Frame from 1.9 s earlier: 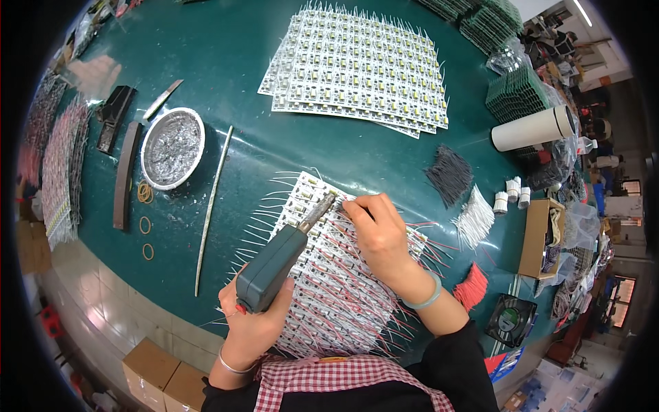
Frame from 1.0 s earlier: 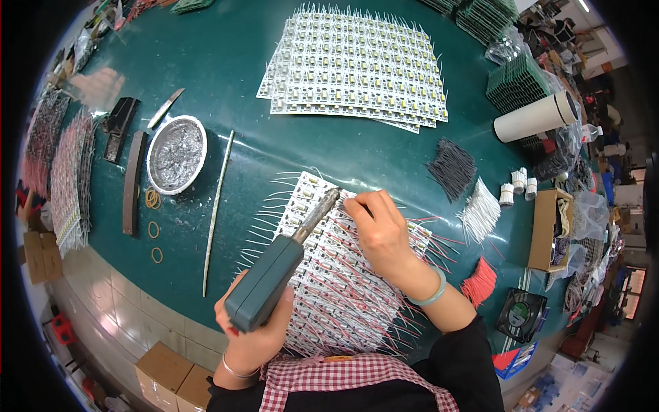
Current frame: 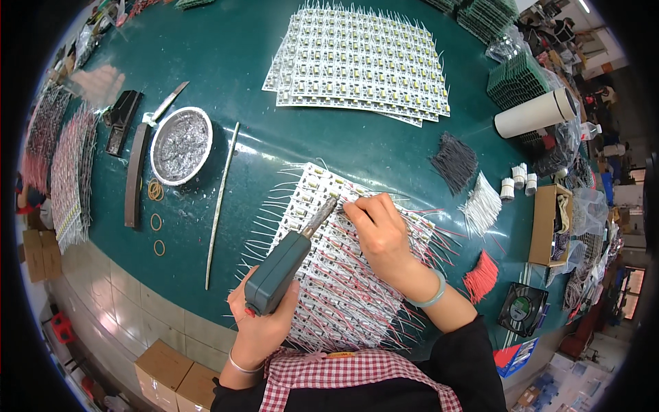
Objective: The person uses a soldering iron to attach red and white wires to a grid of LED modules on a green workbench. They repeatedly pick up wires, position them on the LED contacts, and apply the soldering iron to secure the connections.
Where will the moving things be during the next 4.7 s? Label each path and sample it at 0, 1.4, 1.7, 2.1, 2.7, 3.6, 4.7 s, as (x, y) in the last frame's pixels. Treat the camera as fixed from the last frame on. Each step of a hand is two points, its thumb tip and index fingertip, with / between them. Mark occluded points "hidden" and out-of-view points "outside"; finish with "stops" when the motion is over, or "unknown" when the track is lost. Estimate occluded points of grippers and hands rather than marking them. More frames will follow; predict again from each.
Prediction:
dark green soldering gun: (285, 261) (274, 274) (281, 274) (283, 274) (284, 273) (268, 281) (270, 291)
small bunch of thin wires: (343, 204) (340, 217) (337, 217) (337, 216) (336, 217) (340, 224) (333, 229)
left hand: (292, 283)/(284, 271) (286, 296)/(274, 287) (289, 295)/(280, 286) (290, 295)/(282, 285) (290, 295)/(282, 287) (284, 305)/(272, 295) (283, 311)/(272, 300)
right hand: (360, 225)/(351, 205) (353, 235)/(346, 217) (353, 235)/(345, 218) (352, 235)/(344, 217) (353, 234)/(344, 218) (354, 240)/(348, 223) (349, 246)/(339, 230)

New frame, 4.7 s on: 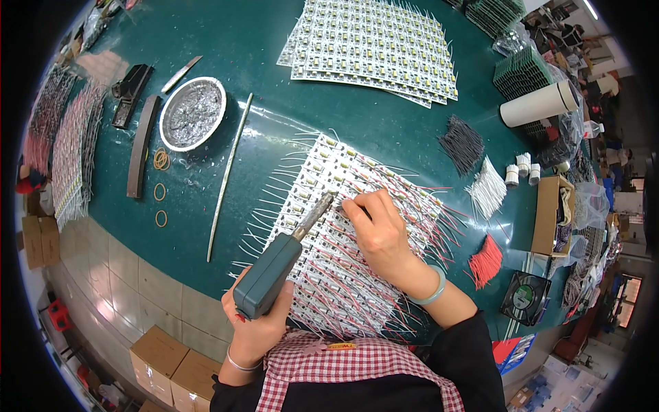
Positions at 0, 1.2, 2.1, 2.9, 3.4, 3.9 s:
dark green soldering gun: (276, 263) (277, 272) (276, 276) (269, 285) (276, 283) (268, 288)
small bunch of thin wires: (342, 202) (335, 217) (334, 216) (330, 227) stops
left hand: (288, 284)/(277, 272) (284, 294)/(276, 282) (285, 296)/(276, 288) (281, 306)/(268, 293) (282, 304)/(273, 296) (279, 309)/(269, 296)
right hand: (357, 220)/(349, 202) (351, 235)/(343, 217) (350, 235)/(342, 216) (344, 243)/(337, 227) stops

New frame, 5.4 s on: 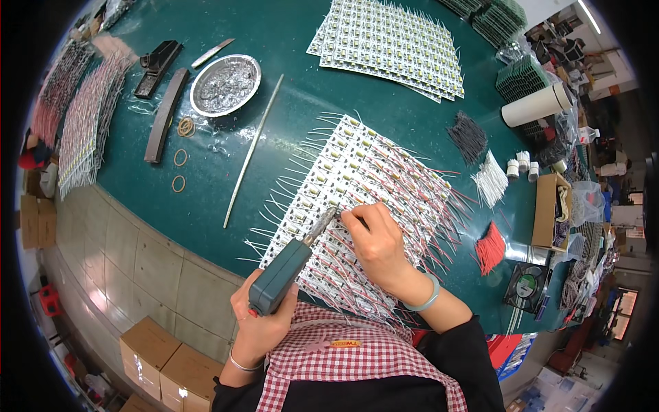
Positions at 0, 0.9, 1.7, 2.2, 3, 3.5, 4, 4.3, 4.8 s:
dark green soldering gun: (287, 266) (269, 276) (282, 277) (277, 279) (275, 280) (265, 285) (275, 290) (278, 289) (267, 293)
small bunch of thin wires: (341, 214) (337, 225) (335, 224) (335, 224) (336, 223) (331, 234) stops
left hand: (292, 287)/(285, 280) (282, 297)/(272, 287) (287, 296)/(282, 291) (284, 297)/(276, 289) (283, 300)/(276, 289) (277, 305)/(268, 296) (281, 308)/(275, 299) (282, 308)/(276, 302) (278, 312)/(271, 302)
right hand: (356, 230)/(347, 213) (351, 242)/(344, 225) (350, 242)/(341, 224) (350, 240)/(341, 225) (351, 237)/(342, 225) (345, 249)/(337, 235) stops

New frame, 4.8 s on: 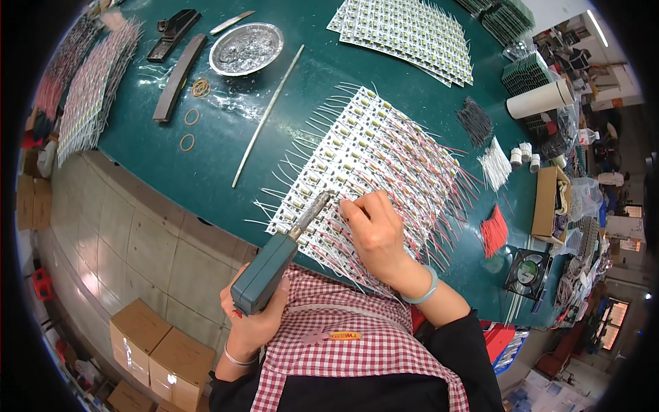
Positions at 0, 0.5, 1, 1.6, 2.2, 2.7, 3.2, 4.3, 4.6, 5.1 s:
dark green soldering gun: (273, 261) (269, 270) (277, 270) (273, 271) (267, 272) (261, 279) (269, 282) (257, 290) (259, 293) (264, 292)
small bunch of thin wires: (340, 202) (334, 216) (334, 214) (334, 214) (334, 214) (330, 224) (327, 227) (324, 237) stops
left hand: (283, 283)/(276, 271) (278, 291)/(270, 278) (282, 291)/(275, 280) (280, 292)/(273, 280) (277, 292)/(268, 281) (273, 300)/(264, 288) (276, 302)/(268, 291) (269, 309)/(259, 296) (269, 312)/(261, 302) (271, 310)/(265, 302)
right hand: (352, 218)/(347, 202) (348, 229)/(339, 217) (348, 229)/(339, 216) (348, 228)/(340, 217) (348, 229)/(340, 218) (344, 236)/(337, 227) (343, 239)/(334, 231) (334, 243)/(330, 240) stops

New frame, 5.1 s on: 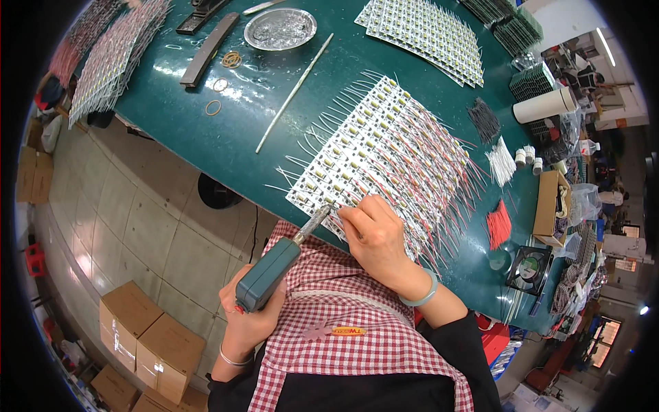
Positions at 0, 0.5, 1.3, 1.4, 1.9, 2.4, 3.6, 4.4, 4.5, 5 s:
dark green soldering gun: (275, 264) (269, 265) (263, 272) (264, 274) (268, 275) (268, 273) (257, 271) (269, 273) (268, 273) (259, 273)
small bunch of thin wires: (338, 211) (339, 210) (349, 241) (350, 242) (348, 242) (348, 238) (328, 222) (347, 237) stops
left hand: (280, 284)/(275, 275) (277, 284)/(268, 274) (274, 293)/(265, 283) (275, 294)/(264, 283) (275, 295)/(268, 286) (275, 294)/(269, 286) (269, 293)/(261, 286) (277, 294)/(269, 284) (276, 294)/(268, 283) (272, 293)/(262, 284)
right hand: (346, 219)/(346, 217) (347, 219)/(346, 215) (339, 229)/(339, 225) (338, 229)/(339, 226) (339, 229)/(338, 225) (340, 227)/(337, 221) (340, 232)/(335, 225) (336, 224)/(337, 222) unknown

